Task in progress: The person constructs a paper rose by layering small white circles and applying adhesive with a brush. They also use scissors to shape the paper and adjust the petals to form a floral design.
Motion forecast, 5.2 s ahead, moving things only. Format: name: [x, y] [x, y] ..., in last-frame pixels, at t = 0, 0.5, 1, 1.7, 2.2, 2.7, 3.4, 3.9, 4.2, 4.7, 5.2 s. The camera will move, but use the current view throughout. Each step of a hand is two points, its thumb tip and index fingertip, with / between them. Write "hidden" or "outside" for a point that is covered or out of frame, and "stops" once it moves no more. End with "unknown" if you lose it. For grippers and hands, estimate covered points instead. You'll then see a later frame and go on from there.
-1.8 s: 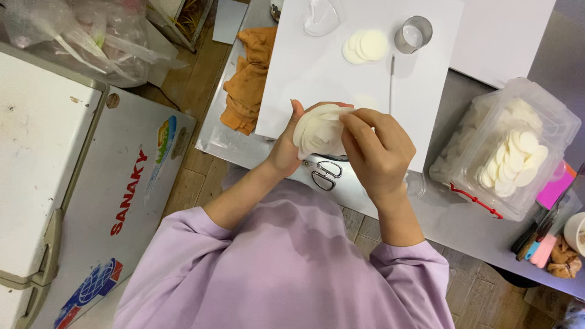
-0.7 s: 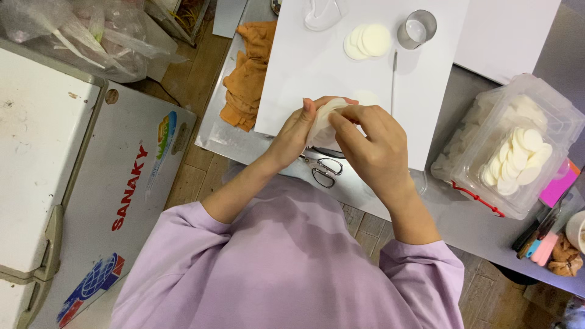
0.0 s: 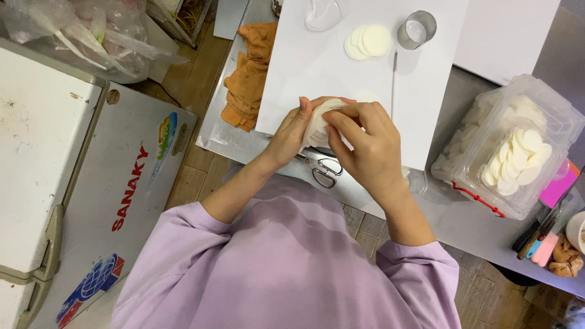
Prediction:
thin white brush: [394, 86] [394, 86] [394, 86] [394, 86] [394, 86] [394, 86] [394, 86] [394, 86] [400, 90] [426, 38] outside
left hand: [301, 98]/[346, 103] [311, 96]/[347, 99] [301, 102]/[345, 96] [323, 133]/[347, 104] [324, 125]/[346, 107] [332, 129]/[343, 114] [320, 119]/[337, 111] [307, 108]/[323, 98] [304, 107]/[318, 95] [313, 109]/[327, 99] [311, 108]/[325, 97]
right hand: [331, 126]/[330, 116] [329, 122]/[337, 116] [344, 119]/[349, 111] [338, 130]/[331, 117] [336, 129]/[336, 117] [336, 135]/[345, 124] [362, 167]/[373, 154] [395, 112]/[409, 96] [403, 107]/[406, 85] [408, 34]/[401, 29] [352, 3]/[353, 6]

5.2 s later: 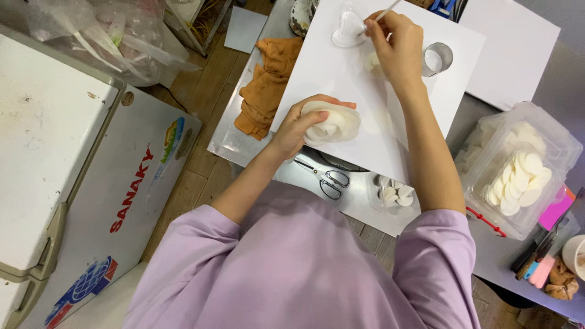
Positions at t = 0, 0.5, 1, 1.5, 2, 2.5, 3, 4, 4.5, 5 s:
thin white brush: [386, 12] [406, 117] [390, 116] [390, 112] [385, 118] [363, 114] [358, 127] [363, 133] [372, 132] [359, 133]
left hand: [326, 112]/[340, 103] [333, 114]/[343, 103] [336, 117]/[345, 104] [337, 119]/[346, 105] [338, 118]/[348, 106] [327, 108]/[342, 101] [324, 107]/[342, 99] [330, 108]/[341, 102] stops
right hand: [370, 18]/[371, 21] [366, 110]/[363, 112] [356, 114]/[354, 114] [354, 111]/[353, 113] [355, 116]/[355, 116] [338, 122]/[355, 99] [346, 115]/[353, 109] [339, 123]/[345, 120] [347, 117]/[356, 117] [343, 117]/[340, 112]

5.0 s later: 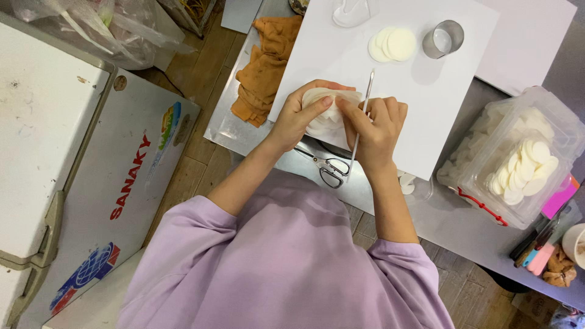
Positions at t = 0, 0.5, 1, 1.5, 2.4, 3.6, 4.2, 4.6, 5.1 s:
white paper rose: [328, 111] [323, 113] [327, 112] [328, 110] [357, 115] [361, 114] [361, 112] [357, 108] [356, 112]
thin white brush: [360, 125] [355, 127] [366, 127] [360, 126] [383, 132] [388, 136] [383, 136] [378, 138] [378, 138]
left hand: [330, 97]/[343, 92] [330, 98]/[341, 93] [327, 97]/[340, 93] [325, 96]/[338, 87] [328, 103]/[344, 85] [317, 100]/[334, 82] [305, 89]/[333, 79] [323, 110]/[327, 80] [328, 110]/[330, 82]
right hand: [343, 107]/[339, 101] [339, 106]/[339, 100] [342, 106]/[352, 110] [340, 110]/[343, 106] [356, 113]/[366, 104] [366, 116]/[371, 106] [365, 117]/[370, 103] [359, 122]/[366, 105] [358, 119]/[365, 103]

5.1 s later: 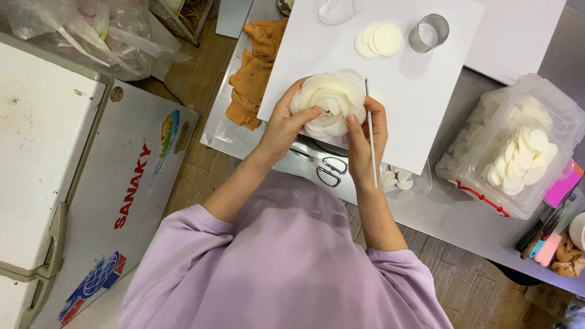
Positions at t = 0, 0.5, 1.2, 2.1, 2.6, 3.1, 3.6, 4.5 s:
white paper rose: [329, 106] [312, 110] [242, 143] stops
thin white brush: [371, 133] [369, 135] [410, 153] [447, 177] [443, 174] [429, 176] [385, 179] [392, 157]
white paper scraps: hidden hidden [276, 139] [258, 131] [245, 125] [252, 146] [307, 160] [259, 167]
left hand: [319, 109]/[320, 81] [302, 107]/[302, 81] [241, 143]/[235, 130] [279, 136]/[283, 127] [248, 125]/[252, 110] [261, 153]/[258, 127] [321, 172]/[308, 155] [277, 163]/[265, 162]
right hand: [350, 115]/[357, 99] [347, 118]/[354, 95] [393, 132]/[405, 120] [437, 157]/[448, 147] [432, 154]/[441, 145] [416, 153]/[421, 147] [356, 171]/[366, 156] [367, 135]/[373, 136]

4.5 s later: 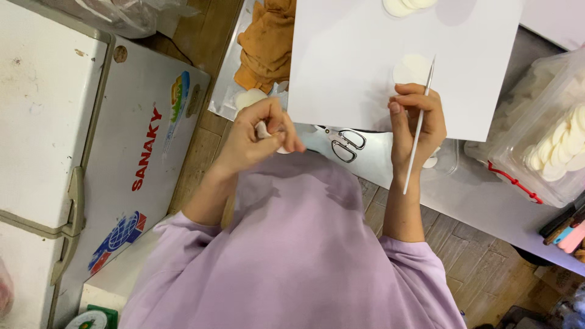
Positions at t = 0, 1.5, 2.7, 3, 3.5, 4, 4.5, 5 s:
white paper rose: [250, 101] [276, 107] [219, 101] [156, 104] [59, 147] [13, 118] outside outside
thin white brush: [420, 125] [414, 117] [319, 147] [178, 141] [105, 135] outside outside outside
left hand: [290, 132]/[276, 130] [272, 106]/[273, 99] [225, 108]/[212, 102] [174, 104]/[173, 75] [22, 188]/[11, 122] outside/[29, 161] outside outside
right hand: [393, 100]/[399, 100] [390, 95]/[394, 95] [291, 129]/[297, 123] [144, 161]/[155, 115] [62, 148]/[79, 138] outside outside outside

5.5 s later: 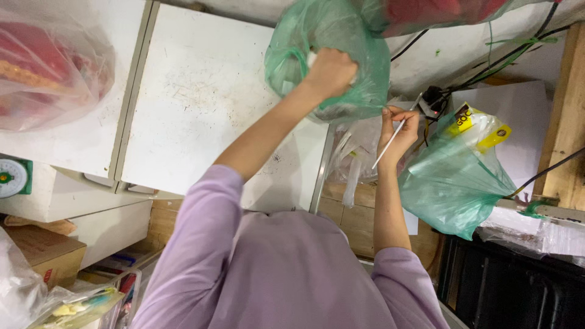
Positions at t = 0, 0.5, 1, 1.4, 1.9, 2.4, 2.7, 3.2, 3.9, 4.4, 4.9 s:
thin white brush: [396, 133] [411, 200] [438, 312] [400, 281] [366, 302] outside outside outside outside outside outside
green plastic bag of scraps: [327, 59] [386, 97] [450, 91] [450, 91] [450, 91] hidden hidden hidden hidden hidden hidden
left hand: [342, 80]/[345, 75] [411, 119]/[418, 110] [383, 105]/[444, 132] [364, 127]/[397, 155] [307, 148]/[322, 162] [367, 225]/[375, 224] outside/[496, 326] outside outside outside outside
right hand: [386, 107]/[395, 119] [416, 165]/[423, 176] [465, 307]/[461, 279] [411, 272]/[416, 264] [388, 272]/[385, 267] outside outside outside outside outside outside

